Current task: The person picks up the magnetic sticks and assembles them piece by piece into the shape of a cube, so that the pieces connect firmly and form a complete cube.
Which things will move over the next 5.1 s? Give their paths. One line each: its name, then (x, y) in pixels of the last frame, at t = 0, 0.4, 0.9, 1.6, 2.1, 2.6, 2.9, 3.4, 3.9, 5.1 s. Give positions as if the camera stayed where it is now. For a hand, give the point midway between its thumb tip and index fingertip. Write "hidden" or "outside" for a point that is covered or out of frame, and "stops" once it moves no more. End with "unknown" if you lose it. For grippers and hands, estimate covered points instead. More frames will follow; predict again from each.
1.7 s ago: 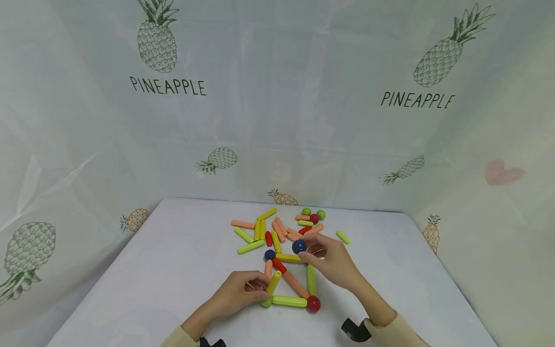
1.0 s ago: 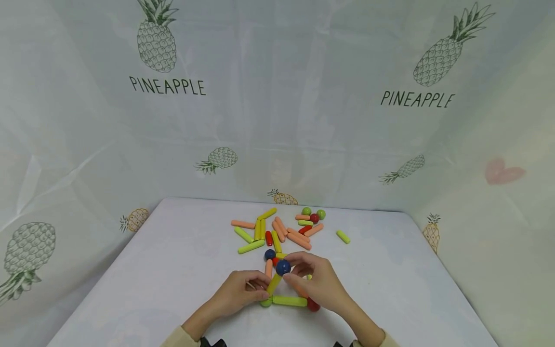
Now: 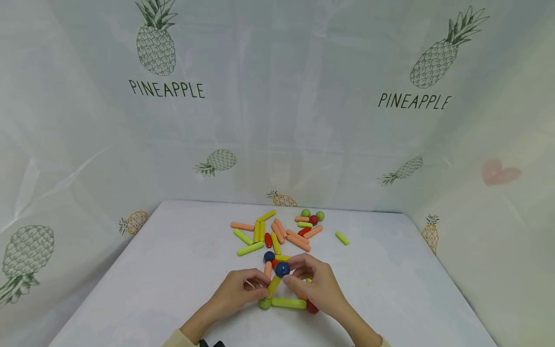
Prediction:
blue magnetic ball: (282, 269) (282, 269) (281, 267) (277, 267) (273, 268) (271, 267) (270, 267) (270, 267) (269, 267) (265, 267)
long peach magnetic stick: (313, 232) (313, 232) (313, 232) (313, 232) (312, 231) (313, 238) (321, 237) (304, 265) (295, 269) (293, 270)
left hand: (270, 292) (268, 275) (277, 271) (275, 270) (272, 270) (270, 270) (270, 269) (271, 269) (270, 270) (285, 274)
right hand: (286, 275) (286, 275) (284, 273) (305, 258) (322, 238) (323, 243) (326, 245) (310, 272) (300, 277) (315, 234)

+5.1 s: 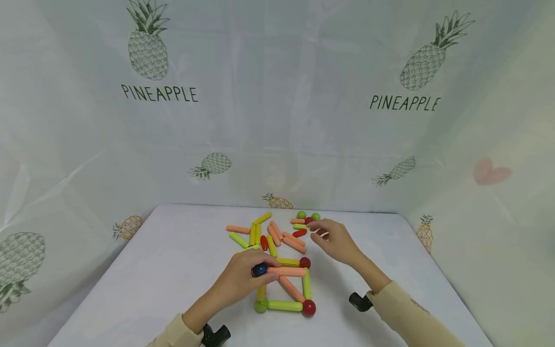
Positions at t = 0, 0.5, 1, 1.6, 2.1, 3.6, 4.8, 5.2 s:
red magnetic ball: (309, 221) (309, 222) (314, 228) (318, 232) (324, 233) (313, 270) (311, 269) (308, 267)
left hand: (280, 276) (280, 276) (279, 275) (280, 275) (280, 275) (292, 277) (304, 272) (302, 272)
right hand: (310, 235) (309, 228) (314, 234) (316, 237) (319, 237) (315, 276) (315, 251) (300, 251)

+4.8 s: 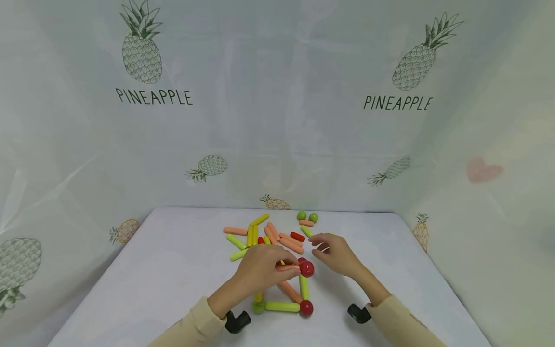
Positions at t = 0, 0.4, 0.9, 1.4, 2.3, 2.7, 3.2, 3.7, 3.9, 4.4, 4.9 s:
long peach magnetic stick: (292, 247) (291, 246) (304, 250) (319, 272) (309, 289) (308, 291) (311, 288) (312, 281) stops
left hand: (300, 273) (298, 272) (299, 272) (299, 271) (303, 276) (304, 277) (289, 276) (274, 277) stops
right hand: (311, 251) (297, 252) (311, 256) (319, 278) (310, 302) (309, 302) (312, 298) (314, 291) (316, 292) (335, 243) (339, 244)

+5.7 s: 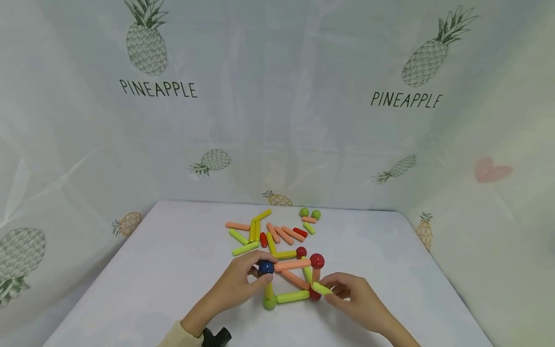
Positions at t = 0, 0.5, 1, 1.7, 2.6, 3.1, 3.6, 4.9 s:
magnetic stick and ball frame: (290, 277) (282, 272) (264, 262) stops
blue magnetic ball: (266, 268) (260, 268) (244, 260) (242, 256) (244, 261) (242, 260) stops
long peach magnetic stick: (293, 264) (284, 258) (264, 248) (262, 242) (260, 246) stops
red magnetic ball: (317, 260) (305, 249) (281, 235) (280, 231) (273, 232) (279, 235) stops
long peach magnetic stick: (317, 276) (305, 266) (284, 252) (283, 243) (278, 244) (281, 246) (285, 254) (284, 255)
short lime magnetic stick: (322, 288) (305, 290) (285, 275) (266, 261) (259, 263) (257, 264) stops
long peach magnetic stick: (293, 233) (293, 233) (293, 233) (293, 233) (293, 233) (293, 233) (293, 233) (303, 258)
left hand: (276, 273) (270, 273) (252, 264) (249, 256) (251, 264) (251, 263) (251, 262) (253, 259)
right hand: (325, 296) (308, 297) (287, 281) (269, 268) (259, 269) (257, 270) (288, 255) (308, 264)

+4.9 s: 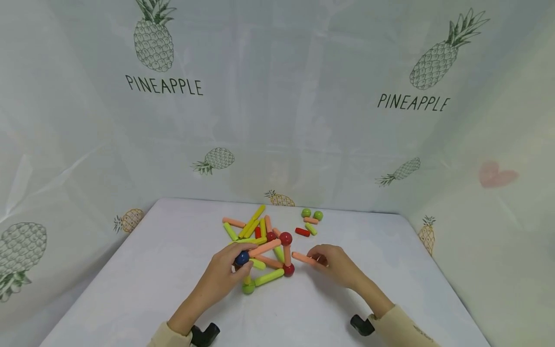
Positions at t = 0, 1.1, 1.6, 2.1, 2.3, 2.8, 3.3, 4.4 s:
long peach magnetic stick: (306, 259) (287, 270) (290, 265) (293, 269) (293, 271) (290, 271) (290, 272) (279, 271)
right hand: (310, 265) (285, 276) (290, 275) (291, 275) (291, 278) (290, 276) (292, 279) (281, 277)

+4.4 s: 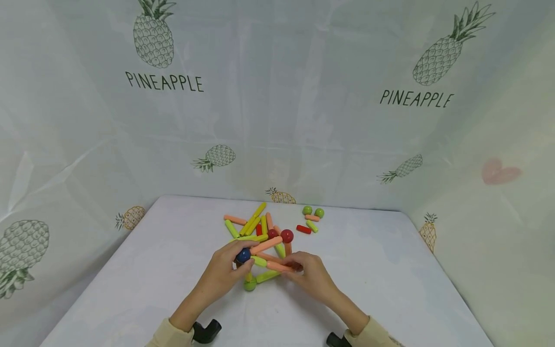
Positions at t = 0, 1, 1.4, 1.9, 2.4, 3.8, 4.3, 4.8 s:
magnetic stick and ball frame: (266, 259) (268, 259) (269, 260) (258, 267) (243, 266) (240, 264) stops
blue magnetic ball: (244, 255) (249, 259) (249, 258) (232, 253) (216, 242) (217, 237) (211, 242) (207, 247)
long peach magnetic stick: (266, 245) (271, 247) (271, 247) (257, 253) (237, 251) (233, 248) (232, 250) (229, 255)
red magnetic ball: (287, 236) (290, 236) (292, 237) (282, 255) (257, 261) (250, 260) stops
long peach magnetic stick: (288, 249) (291, 248) (291, 254) (281, 272) (257, 279) (252, 278) stops
short lime magnetic stick: (259, 261) (263, 262) (263, 262) (247, 264) (229, 254) (226, 251) (223, 255) (221, 260)
long peach magnetic stick: (280, 268) (276, 263) (278, 264) (265, 276) (243, 274) (240, 271) (239, 274) (237, 276)
left hand: (257, 256) (262, 261) (262, 260) (243, 258) (225, 249) (225, 246) (216, 249) (211, 250)
right hand: (282, 274) (283, 270) (290, 267) (280, 289) (254, 298) (250, 295) stops

